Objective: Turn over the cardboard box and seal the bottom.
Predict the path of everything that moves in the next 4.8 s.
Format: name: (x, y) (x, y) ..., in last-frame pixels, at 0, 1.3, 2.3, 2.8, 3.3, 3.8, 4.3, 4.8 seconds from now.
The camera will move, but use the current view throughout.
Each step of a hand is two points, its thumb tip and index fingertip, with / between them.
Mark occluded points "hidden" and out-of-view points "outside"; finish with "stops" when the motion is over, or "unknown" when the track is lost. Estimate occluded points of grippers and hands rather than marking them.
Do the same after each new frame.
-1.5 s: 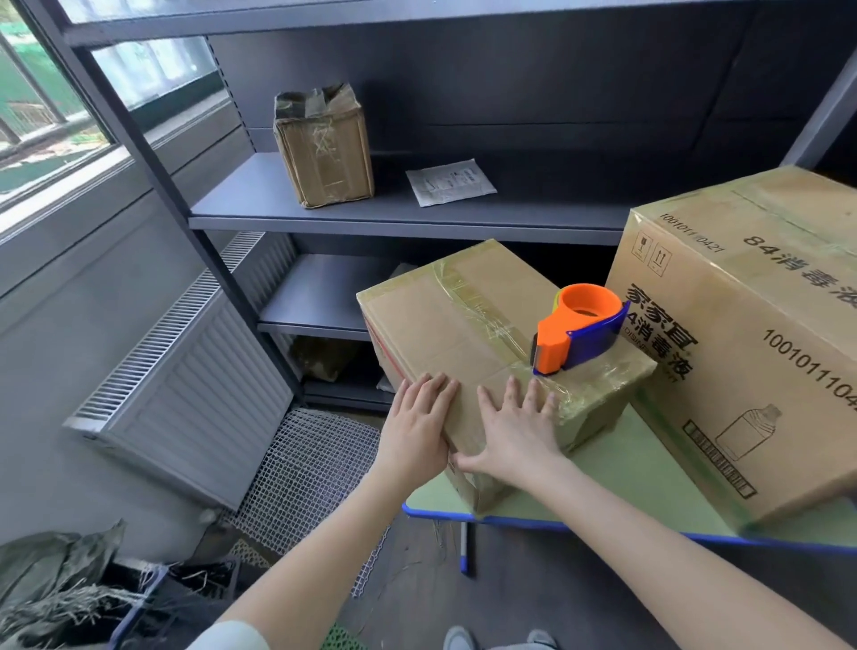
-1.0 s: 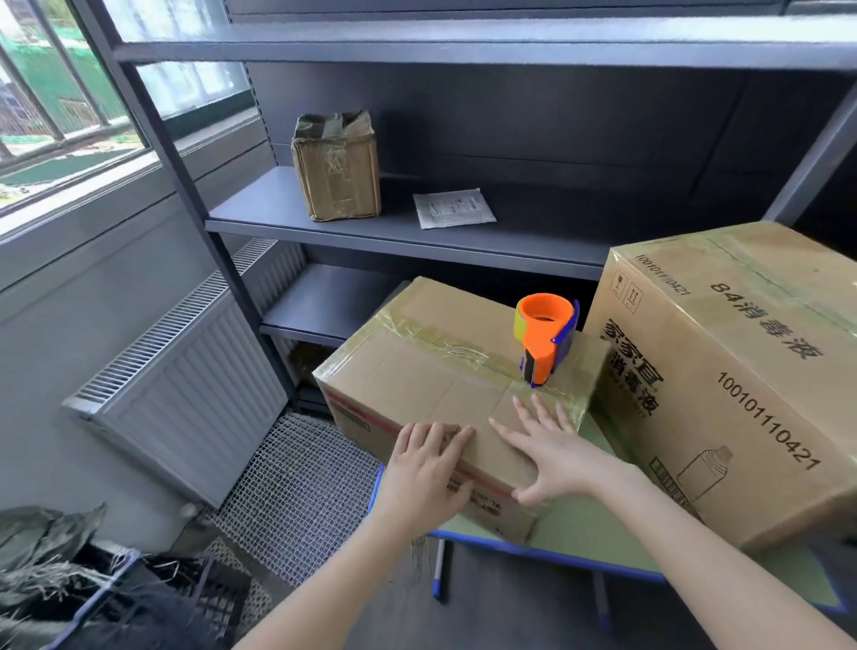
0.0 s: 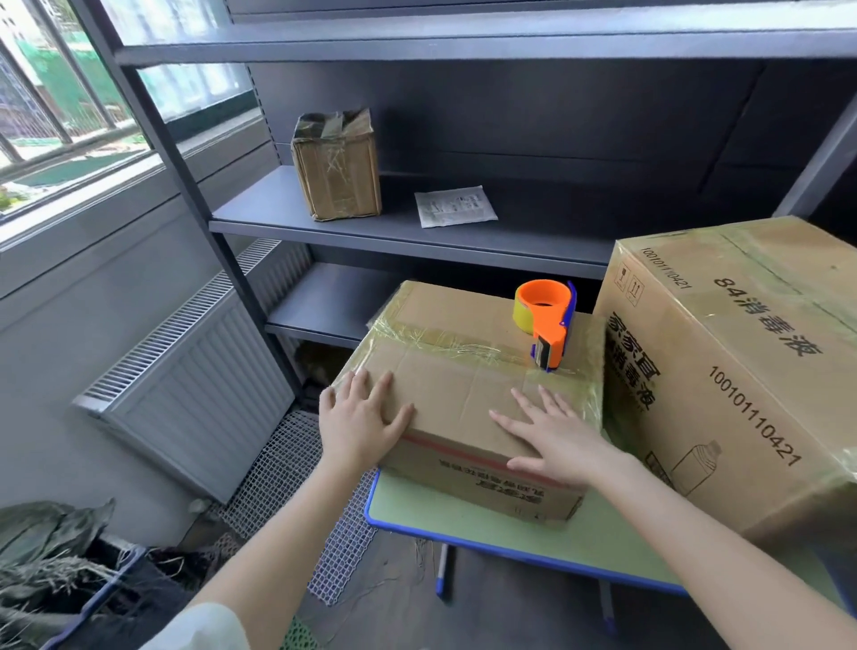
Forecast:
plain taped cardboard box: (475, 389) (475, 392) (484, 395) (500, 382) stops
orange and blue tape dispenser: (545, 319) (545, 319) (545, 319) (545, 319) (482, 266) (481, 268) (546, 316) (523, 374)
left hand: (409, 401)/(387, 366) (479, 497)/(456, 447) (489, 509)/(485, 446) (524, 439)/(510, 423) (467, 292)/(459, 263) (460, 288)/(457, 289) (515, 346)/(528, 342) (480, 364)/(493, 372)
right hand: (504, 460)/(488, 404) (546, 426)/(516, 385) (511, 526)/(496, 430) (569, 471)/(530, 409) (548, 410)/(528, 379) (548, 407)/(529, 378) (530, 379)/(536, 307) (537, 401)/(517, 355)

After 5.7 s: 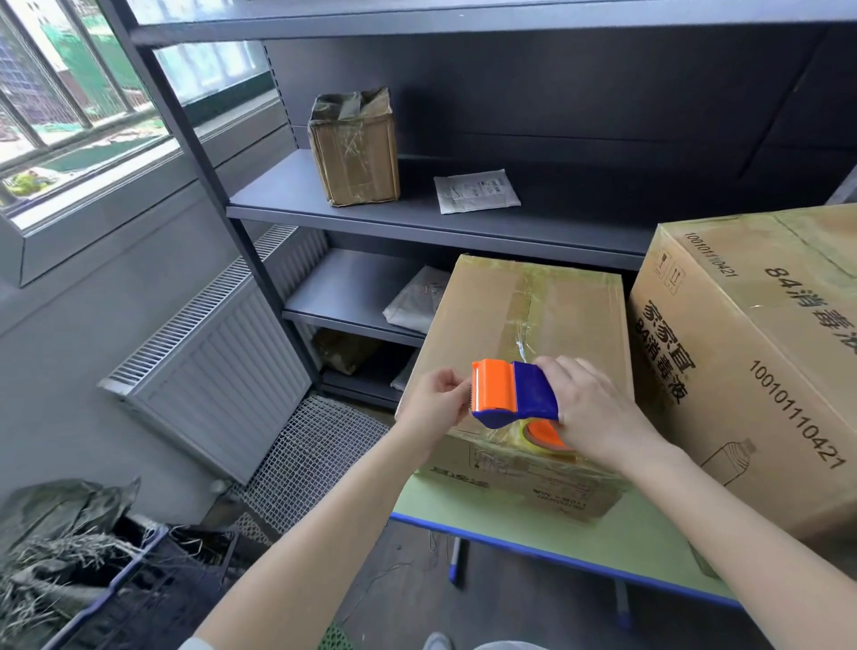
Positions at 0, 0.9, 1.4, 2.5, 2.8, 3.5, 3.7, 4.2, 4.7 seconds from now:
plain taped cardboard box: (525, 375) (525, 375) (525, 375) (525, 375) (525, 375) (525, 375) (525, 375) (525, 375) (506, 366)
orange and blue tape dispenser: (522, 401) (537, 435) (510, 438) (492, 430) (495, 430) (494, 422) (472, 409) (483, 414) (489, 413)
left hand: (474, 381)/(469, 397) (375, 390)/(372, 407) (374, 383)/(370, 401) (393, 403)/(385, 427) (406, 414)/(387, 434) (416, 434)/(427, 405) (403, 428)/(417, 398) (402, 425)/(415, 400) (385, 417)/(401, 390)
right hand: (537, 404)/(529, 354) (556, 402)/(504, 359) (527, 407)/(478, 360) (506, 408)/(468, 358) (503, 406)/(466, 359) (498, 397)/(463, 350) (481, 387)/(444, 339) (496, 393)/(452, 350) (501, 385)/(456, 350)

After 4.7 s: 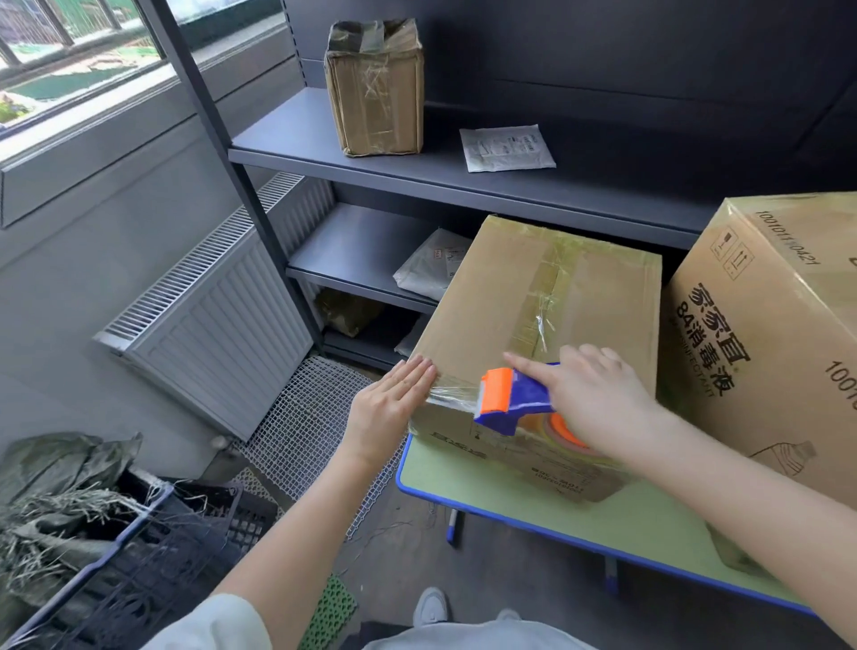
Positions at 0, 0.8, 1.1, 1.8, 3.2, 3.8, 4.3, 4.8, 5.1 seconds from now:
plain taped cardboard box: (538, 346) (547, 352) (550, 353) (522, 343) (499, 334) stops
orange and blue tape dispenser: (536, 402) (632, 432) (629, 435) (640, 446) (706, 476) (747, 492) (692, 488) (683, 471) (709, 383)
left hand: (410, 394)/(429, 367) (504, 431)/(502, 395) (543, 452)/(537, 405) (478, 416)/(497, 392) (522, 426)/(525, 399) (520, 425)/(523, 401) (557, 469)/(586, 423) (592, 469)/(588, 431) (577, 449)/(586, 422)
right hand: (547, 370)/(499, 330) (617, 396)/(568, 349) (610, 403)/(564, 353) (632, 396)/(581, 352) (690, 442)/(648, 379) (737, 453)/(676, 389) (669, 452)/(629, 399) (676, 460)/(645, 402) (663, 398)/(730, 331)

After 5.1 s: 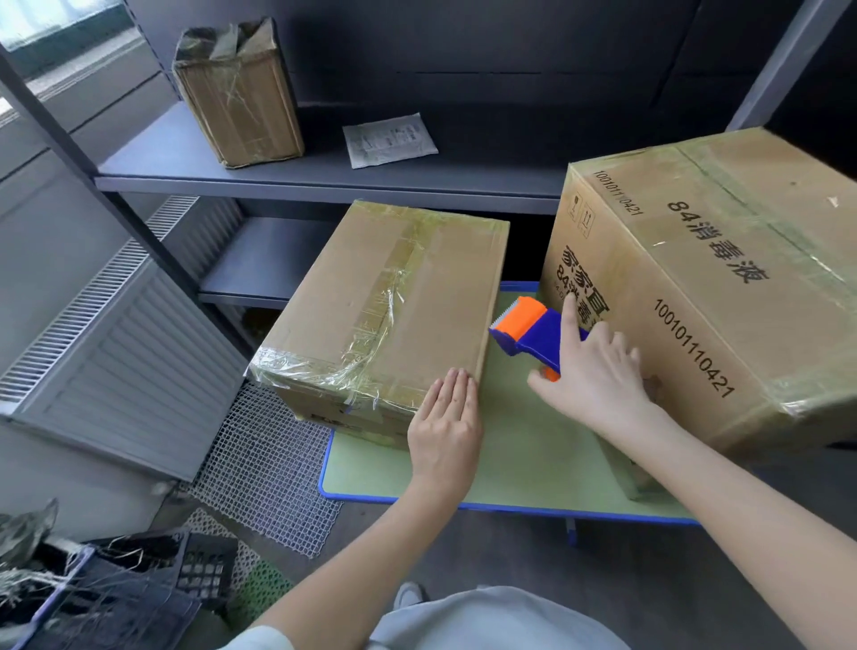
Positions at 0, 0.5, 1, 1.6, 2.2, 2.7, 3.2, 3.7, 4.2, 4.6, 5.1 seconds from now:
plain taped cardboard box: (386, 322) (390, 322) (392, 322) (443, 321) (441, 318) (441, 318) (442, 324) (424, 315) (417, 320) stops
orange and blue tape dispenser: (549, 339) (432, 308) (416, 310) (466, 300) stops
left hand: (472, 422)/(475, 394) (351, 417)/(371, 371) (353, 413)/(363, 375) (376, 393)/(383, 382) (345, 406)/(354, 421) (343, 412)/(326, 427) (372, 402)/(361, 379) (333, 395)/(348, 364) (427, 393)/(417, 356) (431, 386)/(421, 353) (475, 394)/(464, 360)
right hand: (530, 359)/(576, 286) (425, 330)/(423, 273) (417, 369)/(400, 346) (444, 390)/(432, 375) (348, 403)/(328, 377) (352, 404)/(328, 383) (382, 408)/(359, 359) (384, 389)/(357, 356) (434, 394)/(417, 344) (437, 391)/(420, 345) (478, 392)/(461, 340)

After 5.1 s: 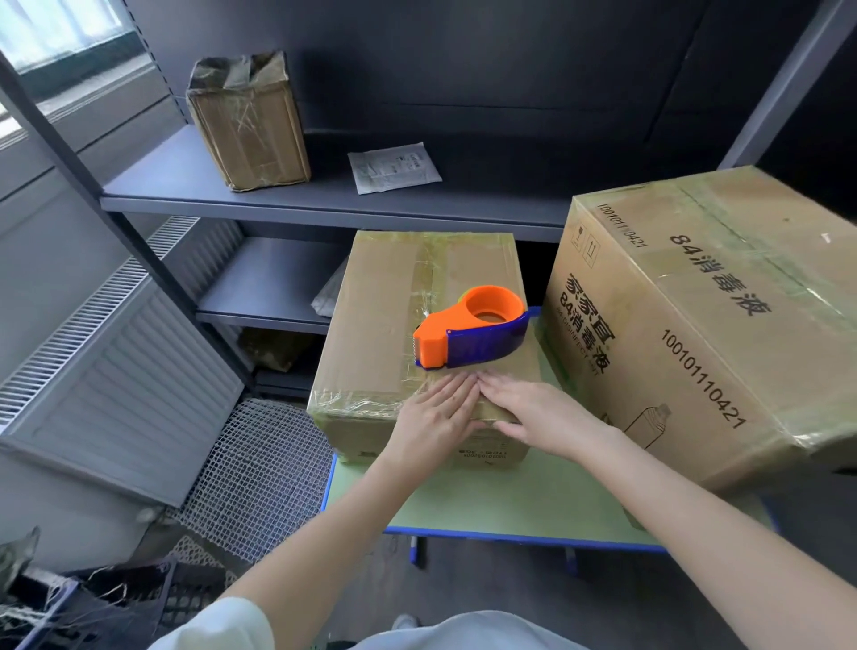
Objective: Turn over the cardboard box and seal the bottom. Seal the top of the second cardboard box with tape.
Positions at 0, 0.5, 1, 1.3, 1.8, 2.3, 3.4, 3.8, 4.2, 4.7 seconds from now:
orange and blue tape dispenser: (473, 330) (473, 330) (473, 330) (473, 330) (473, 330) (473, 330) (476, 332) (469, 332) (471, 319) (706, 261)
left hand: (484, 421)/(473, 386) (503, 430)/(496, 389) (525, 425)/(528, 391) (532, 433)/(530, 393) (540, 434)/(530, 390) (522, 430)/(529, 392) (430, 406)/(442, 389) (394, 374)/(408, 364) (391, 365)/(408, 358) (533, 331)/(551, 323)
right hand: (487, 419)/(470, 366) (510, 418)/(492, 364) (551, 411)/(532, 361) (538, 418)/(521, 355) (533, 418)/(510, 353) (528, 415)/(512, 356) (499, 363)/(488, 324) (477, 349)/(474, 308) (464, 342)/(481, 303) (672, 290)/(717, 254)

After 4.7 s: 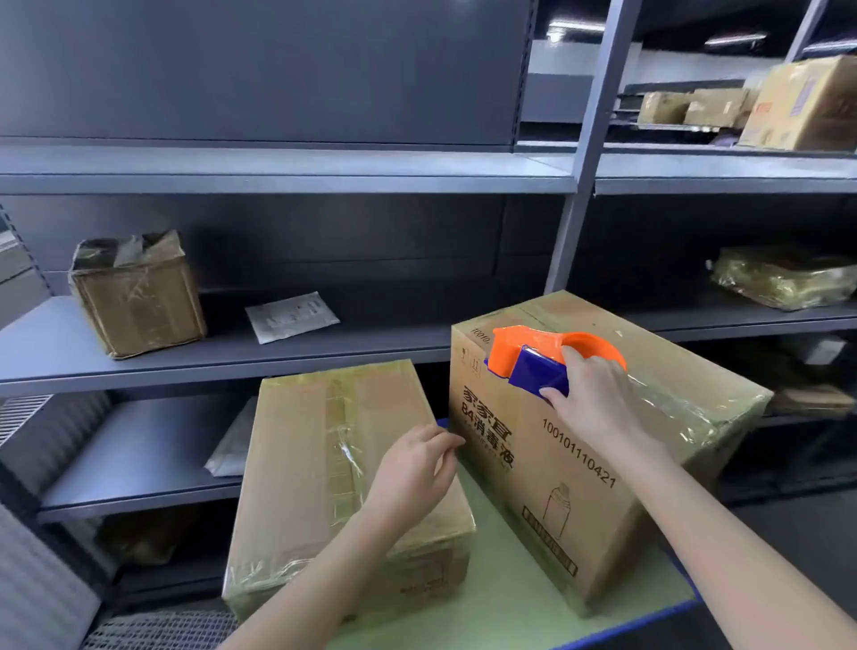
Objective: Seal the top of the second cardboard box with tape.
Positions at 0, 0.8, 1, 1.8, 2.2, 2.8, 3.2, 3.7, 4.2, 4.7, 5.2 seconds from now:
orange and blue tape dispenser: (553, 363) (668, 373) (668, 373) (668, 373) (668, 373) (680, 362) (652, 362) (659, 357) (586, 352) (569, 346) (584, 346)
large cardboard box with Chinese print: (592, 436) (592, 436) (599, 424) (601, 460) (609, 459) (617, 448) (627, 440) stops
left hand: (448, 442)/(461, 431) (567, 387)/(574, 378) (565, 389)/(576, 378) (703, 476)/(662, 435) (661, 473)/(604, 396) (636, 392)/(613, 384) (642, 378)/(645, 361) (619, 347)/(638, 346) (551, 366)/(566, 363) (515, 352)/(525, 358) (449, 363)/(454, 366)
right hand: (539, 387)/(558, 357) (600, 433)/(607, 396) (579, 449)/(592, 399) (751, 499)/(683, 436) (699, 495)/(671, 422) (711, 390)/(706, 373) (681, 374)/(662, 326) (674, 366)/(662, 318) (600, 345)/(581, 298) (587, 353)/(558, 304) (588, 336)/(559, 293)

